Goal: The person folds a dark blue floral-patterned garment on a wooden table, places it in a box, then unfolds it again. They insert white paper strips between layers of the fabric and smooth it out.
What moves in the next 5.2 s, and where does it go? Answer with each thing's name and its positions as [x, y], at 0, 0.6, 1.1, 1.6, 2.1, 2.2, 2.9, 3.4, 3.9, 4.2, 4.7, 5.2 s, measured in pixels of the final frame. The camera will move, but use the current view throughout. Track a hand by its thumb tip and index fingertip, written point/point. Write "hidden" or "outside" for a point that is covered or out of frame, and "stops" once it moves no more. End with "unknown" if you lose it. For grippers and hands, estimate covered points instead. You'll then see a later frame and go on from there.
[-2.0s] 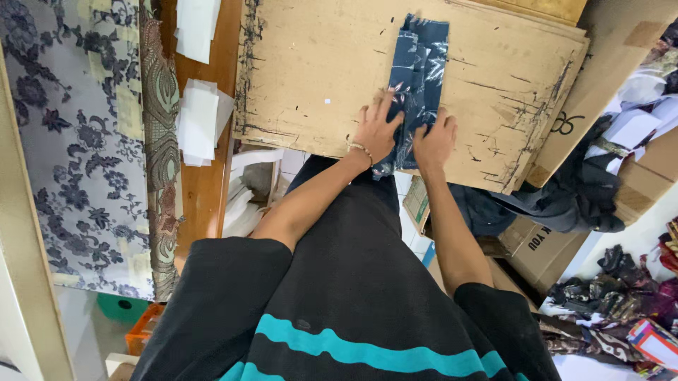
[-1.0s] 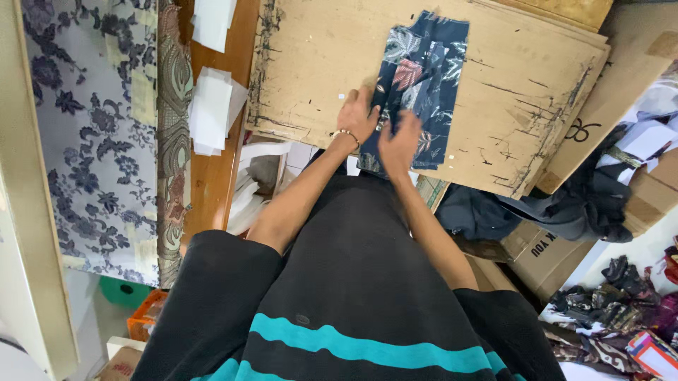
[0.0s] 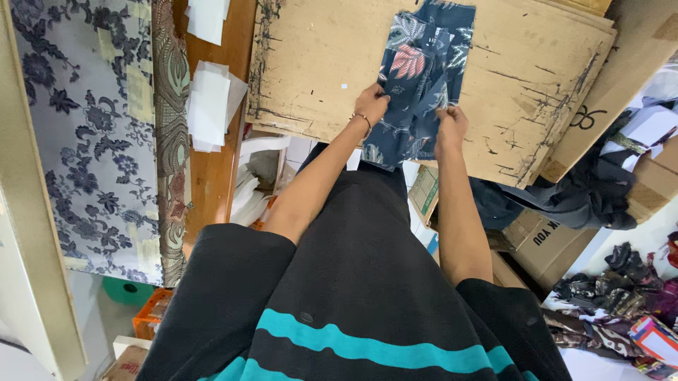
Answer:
small blue fabric strips with white leaf: [436, 106] [456, 112] [463, 123] [474, 113] [498, 124] [499, 133] [529, 138] [537, 150] [586, 145] stops
small blue fabric piece with pink leaf: [403, 76] [395, 81] [395, 80] [394, 79] [394, 79] [394, 79] [360, 74] [396, 89] [392, 86] [451, 96] [474, 140] [584, 2]
left hand: [387, 98]/[384, 96] [375, 96]/[380, 103] [380, 102]/[375, 102] [388, 108]/[375, 88] [395, 105]/[392, 99] [399, 108]/[389, 93] [349, 82]/[348, 86] [386, 102]/[372, 92] [386, 103]/[380, 103] [439, 118]/[434, 109] [433, 136]/[423, 127] [423, 118]/[409, 110]
right hand: [438, 110]/[441, 112] [468, 116]/[467, 120] [465, 139]/[468, 140] [459, 107]/[462, 108] [496, 126]/[498, 122] [495, 132]/[499, 126] [506, 132]/[503, 128] [508, 136]/[505, 135] [544, 128]/[562, 117] [506, 118]/[483, 119] [476, 147]/[474, 140] [591, 4]/outside

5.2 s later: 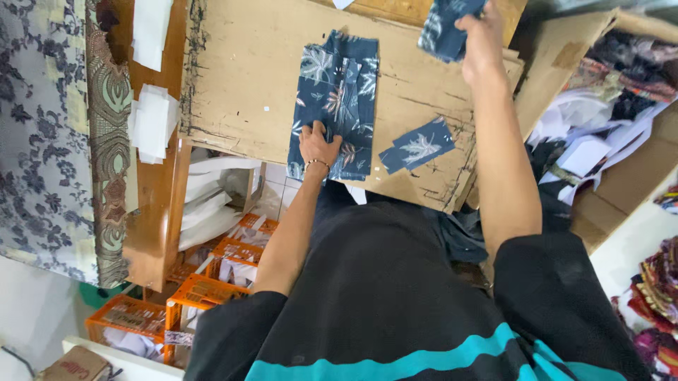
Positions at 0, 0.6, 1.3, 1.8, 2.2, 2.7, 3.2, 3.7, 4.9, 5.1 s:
large blue floral fabric panel: [316, 108] [316, 108] [316, 108] [316, 108] [322, 120] [324, 120] [322, 116] [315, 115] [316, 119] [315, 130]
small blue fabric strips with white leaf: [420, 147] [420, 147] [420, 147] [410, 156] [412, 153] [433, 131] [343, 67] outside [320, 8] [320, 8]
small blue fabric piece with pink leaf: [449, 25] outside [425, 20] stops
left hand: [338, 138]/[323, 131] [339, 145]/[321, 125] [339, 148]/[325, 132] [320, 134]/[305, 127] [313, 134]/[300, 129] [315, 135]/[305, 131] [317, 138]/[303, 131] [318, 149]/[310, 140] [313, 138]/[304, 133] [312, 140]/[301, 134]
right hand: [457, 26]/[466, 3] [463, 11]/[472, 1] [422, 154]/[426, 132] [424, 150]/[429, 134] [428, 148]/[434, 139] [437, 143]/[442, 131] [363, 71]/[360, 49] outside [363, 102]/[370, 98] [340, 147]/[352, 141]

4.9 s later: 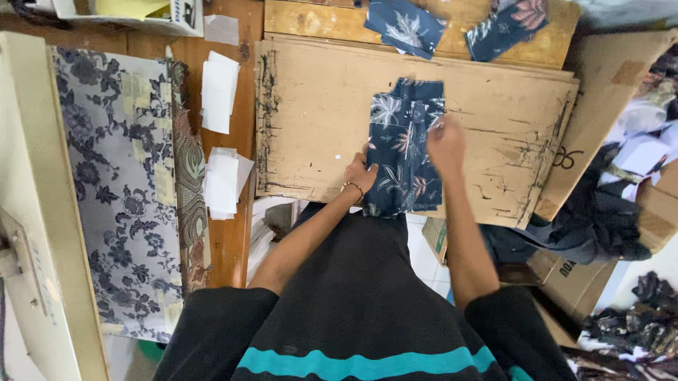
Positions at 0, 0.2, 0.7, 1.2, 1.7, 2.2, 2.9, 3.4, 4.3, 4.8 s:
large blue floral fabric panel: [391, 151] [387, 161] [386, 162] [344, 148] [360, 154] [353, 155] [368, 153] [365, 154] [324, 177] [320, 133]
medium blue floral fabric panel: [431, 116] [431, 116] [431, 116] [431, 116] [431, 116] [431, 116] [431, 116] [431, 116] [377, 143] [383, 146]
left hand: [376, 165]/[365, 160] [375, 167]/[365, 162] [370, 173]/[363, 172] [347, 160]/[346, 160] [301, 153]/[295, 152] [338, 153]/[331, 130] [331, 150]/[309, 135] [319, 161]/[312, 153] [314, 157]/[316, 158] [332, 165]/[331, 162]
right hand: [434, 130]/[439, 125] [410, 173]/[421, 166] [408, 170]/[416, 170] [343, 182]/[345, 176] [395, 165]/[408, 162] [370, 162]/[373, 158] [384, 156]/[393, 144] [398, 152]/[404, 155] [375, 169]/[377, 161] [328, 203]/[329, 195]

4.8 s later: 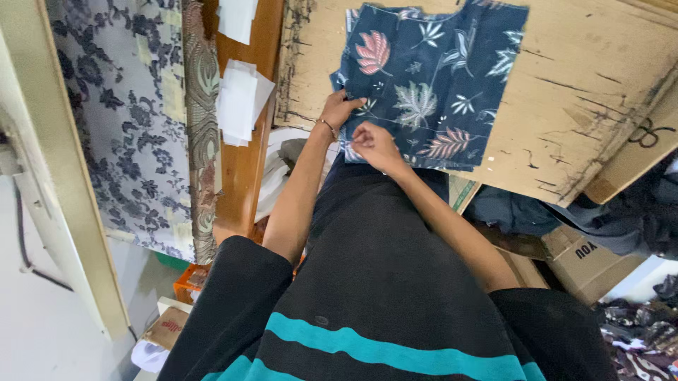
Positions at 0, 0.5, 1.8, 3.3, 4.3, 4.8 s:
large blue floral fabric panel: [341, 79] [341, 79] [341, 79] [429, 77] [435, 56] [429, 53]
medium blue floral fabric panel: [429, 87] [452, 96] outside outside stops
left hand: [364, 102]/[363, 99] [396, 106]/[393, 88] [637, 185]/[659, 166] [341, 7]/outside outside [323, 52]/[300, 64]
right hand: [353, 146]/[355, 136] [484, 101]/[498, 94] outside [355, 5]/[362, 11] outside [574, 106]/[636, 91]

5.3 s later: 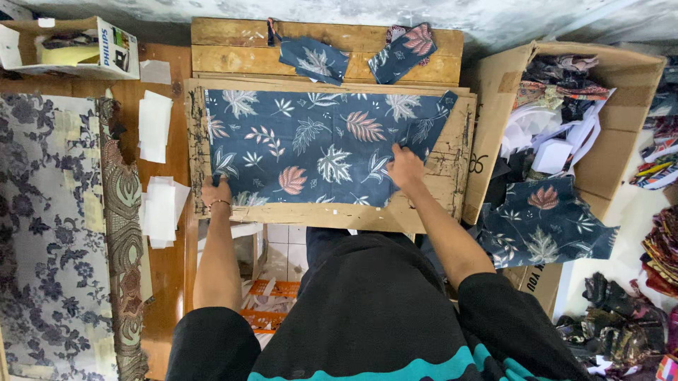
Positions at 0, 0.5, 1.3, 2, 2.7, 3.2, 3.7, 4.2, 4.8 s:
large blue floral fabric panel: [321, 146] [326, 145] [335, 141] [334, 139] [335, 150] [349, 151] [344, 147] [337, 148] [335, 134]
left hand: [224, 173]/[210, 175] [216, 167]/[208, 170] [222, 180]/[216, 179] [222, 165]/[214, 172] [220, 138]/[211, 148] [217, 116]/[211, 119] [220, 123]/[205, 121] [211, 162]/[207, 161] [215, 153]/[206, 153]
right hand: [392, 162]/[395, 148] [454, 173]/[458, 169] [449, 172]/[447, 171] [449, 170]/[448, 170] [446, 128]/[464, 122] [454, 116]/[474, 107] [453, 129]/[469, 120] [447, 147]/[466, 141] [450, 138]/[464, 127]

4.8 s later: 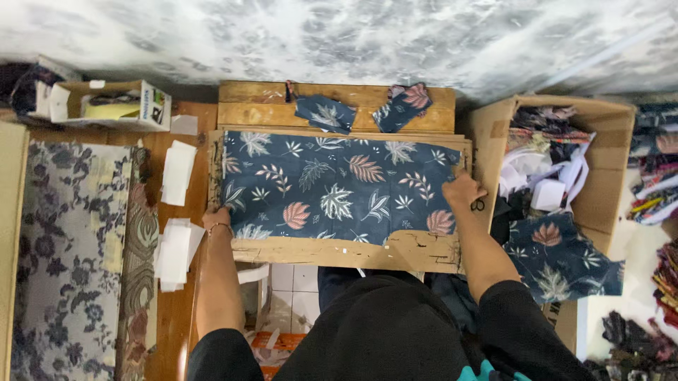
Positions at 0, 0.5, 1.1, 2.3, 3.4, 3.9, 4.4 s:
left hand: [228, 203]/[220, 204] [235, 206]/[228, 210] [236, 200]/[229, 205] [313, 239]/[287, 217] [259, 338]/[244, 333] [233, 327]/[230, 325] [266, 305]/[262, 308]
right hand: [446, 186]/[458, 175] [440, 165]/[452, 160] [450, 160]/[453, 156] [429, 221]/[442, 204] [385, 284]/[401, 262] outside/[357, 374] outside

